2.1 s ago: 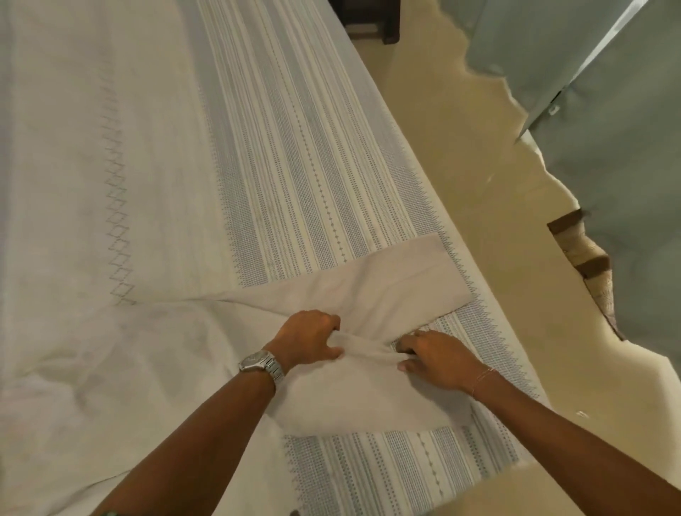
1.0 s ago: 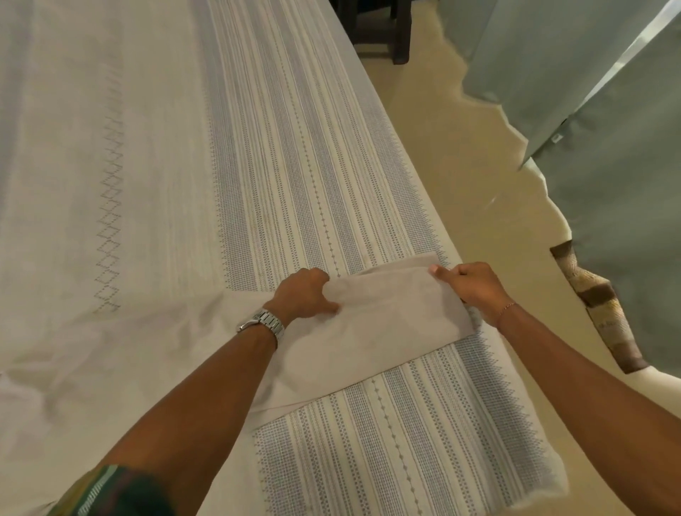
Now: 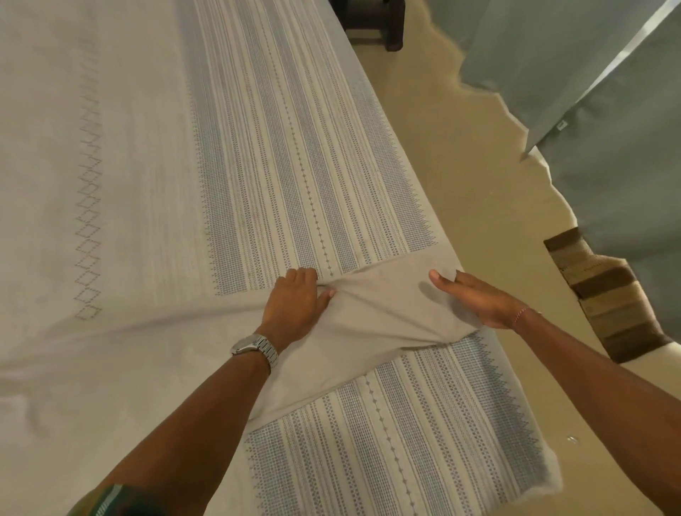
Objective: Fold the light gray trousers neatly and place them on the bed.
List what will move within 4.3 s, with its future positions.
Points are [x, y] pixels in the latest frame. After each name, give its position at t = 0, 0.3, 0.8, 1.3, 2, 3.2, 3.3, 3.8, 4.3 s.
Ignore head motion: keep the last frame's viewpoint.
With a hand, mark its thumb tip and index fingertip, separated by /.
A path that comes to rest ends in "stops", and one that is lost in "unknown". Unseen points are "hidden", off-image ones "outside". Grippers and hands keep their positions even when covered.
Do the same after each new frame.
light gray trousers: [170, 372] [167, 379] [160, 383] [177, 383] [187, 376] stops
left hand: [329, 287]/[310, 287] [311, 301]/[291, 282] [325, 362]/[290, 299] [263, 392]/[233, 340] [222, 444]/[219, 441] [351, 386]/[346, 378] [353, 386]/[351, 380] [363, 383]/[366, 371] [364, 353]/[344, 322]
right hand: [429, 272]/[416, 275] [443, 265]/[459, 249] [374, 308]/[378, 270] [315, 388]/[301, 339] [302, 406]/[289, 403] [475, 334]/[459, 302] [474, 331]/[464, 301] [472, 271]/[452, 299] [423, 274]/[420, 268]

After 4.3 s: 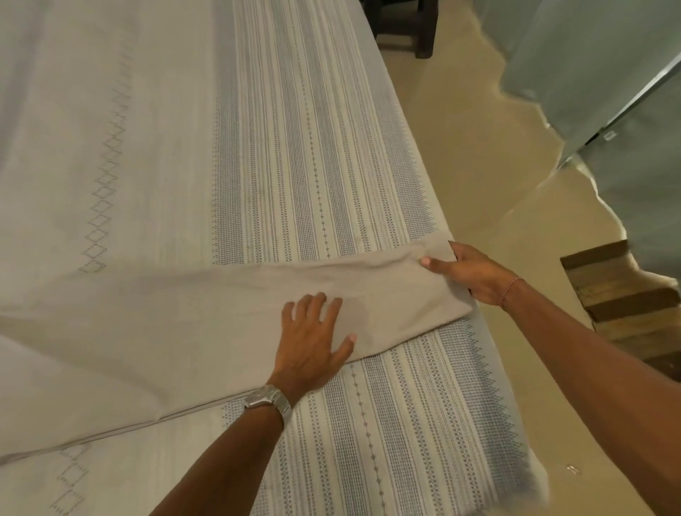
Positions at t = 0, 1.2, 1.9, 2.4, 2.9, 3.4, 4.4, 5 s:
light gray trousers: [181, 338] [174, 345] [184, 340] [184, 340] [166, 346] [159, 349] [164, 341] [164, 341]
left hand: [351, 334]/[335, 303] [259, 317]/[231, 280] [103, 339]/[87, 299] [25, 351]/outside [34, 363]/[1, 327] [29, 378]/outside [42, 403]/[12, 359] [181, 369]/[169, 326]
right hand: [419, 261]/[417, 257] [278, 317]/[282, 277] [195, 294]/[220, 264] [110, 292]/[137, 266] [47, 276]/[80, 284] [30, 288]/[77, 283] [90, 381]/[104, 339] [205, 360]/[208, 323]

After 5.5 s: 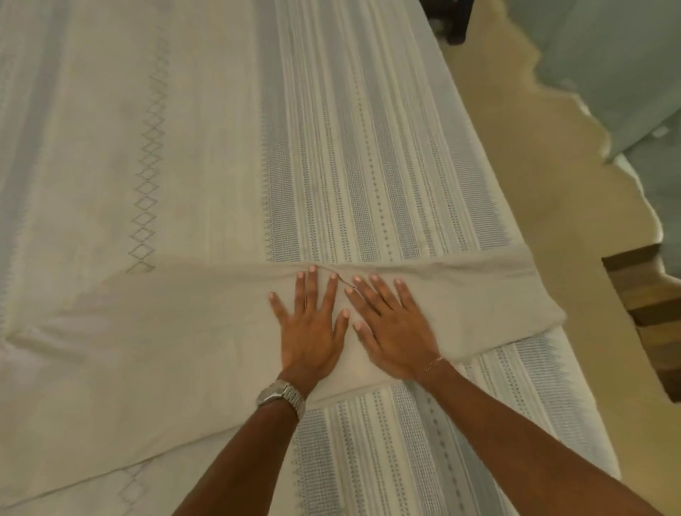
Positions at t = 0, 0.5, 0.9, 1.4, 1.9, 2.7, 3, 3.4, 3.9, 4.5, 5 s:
light gray trousers: [218, 346] [218, 346] [224, 343] [229, 345] [197, 350] [181, 354] [180, 355] [168, 359] [142, 365] [144, 365] [153, 367]
left hand: [344, 312]/[330, 277] [360, 313]/[328, 274] [464, 334]/[429, 279] [486, 358]/[438, 279] [350, 294]/[352, 307] [270, 329]/[245, 317] [295, 346]/[279, 302] [314, 373]/[275, 305] [253, 344]/[245, 314] [138, 350]/[157, 337] [172, 357]/[161, 319]
right hand: [359, 322]/[353, 288] [494, 262]/[509, 235] [501, 277]/[535, 272] [507, 274]/[509, 264] [329, 355]/[333, 349] [265, 371]/[292, 297] [277, 374]/[299, 297] [381, 305]/[407, 295] [276, 308]/[273, 307] [164, 384]/[204, 325] [170, 378]/[198, 312]

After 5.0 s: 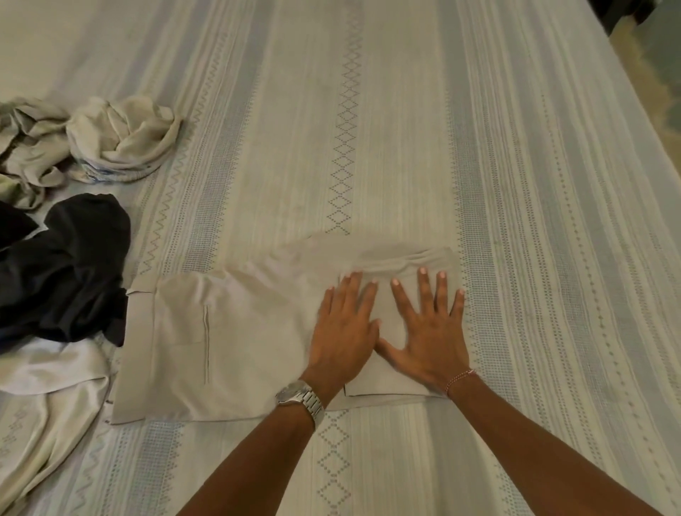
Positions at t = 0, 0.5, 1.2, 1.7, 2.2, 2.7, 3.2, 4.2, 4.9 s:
light gray trousers: [293, 330] [293, 328] [349, 326] [413, 322] [359, 331] [355, 326] [360, 325] [368, 324] [318, 317]
left hand: [373, 317]/[368, 279] [381, 323]/[370, 282] [445, 324]/[415, 283] [526, 283]/[513, 276] [374, 294]/[392, 301] [371, 299]/[379, 299] [392, 292]/[402, 293] [440, 343]/[408, 279] [307, 289]/[324, 306]
right hand: [373, 336]/[399, 280] [410, 306]/[452, 275] [509, 286]/[511, 298] [546, 273]/[551, 277] [413, 328]/[420, 298] [407, 324]/[426, 284] [437, 312]/[460, 276] [460, 306]/[469, 304] [292, 334]/[290, 339]

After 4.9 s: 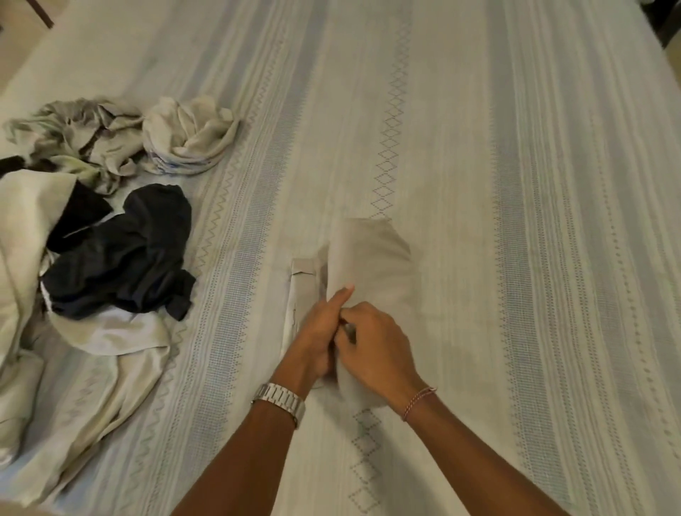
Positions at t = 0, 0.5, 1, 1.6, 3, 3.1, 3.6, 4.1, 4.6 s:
light gray trousers: [362, 309] [348, 313] [341, 325] [343, 327] [381, 312] [402, 301] [529, 218] [574, 152] [581, 141]
left hand: [353, 283]/[365, 300] [299, 293]/[315, 297] [333, 286]/[333, 256] [330, 293]/[326, 257] [364, 290]/[357, 275] [393, 280]/[384, 262] [596, 180]/[576, 166] [646, 90]/[628, 87] [644, 109]/[598, 104]
right hand: [339, 321]/[336, 326] [309, 341]/[352, 282] [282, 347]/[320, 297] [341, 302]/[354, 279] [428, 301]/[420, 290] [454, 296]/[450, 279] [675, 205]/outside outside [667, 122]/outside

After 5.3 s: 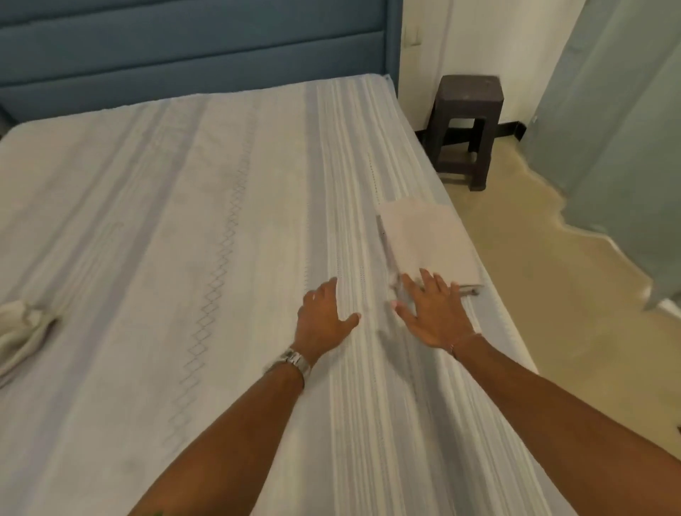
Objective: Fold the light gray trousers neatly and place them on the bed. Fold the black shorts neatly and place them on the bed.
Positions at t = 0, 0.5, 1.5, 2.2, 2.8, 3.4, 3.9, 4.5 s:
left hand: [359, 315]/[332, 280] [120, 482]/[101, 389] outside outside outside unknown
right hand: [395, 301]/[405, 274] [183, 433]/[209, 356] outside outside outside unknown

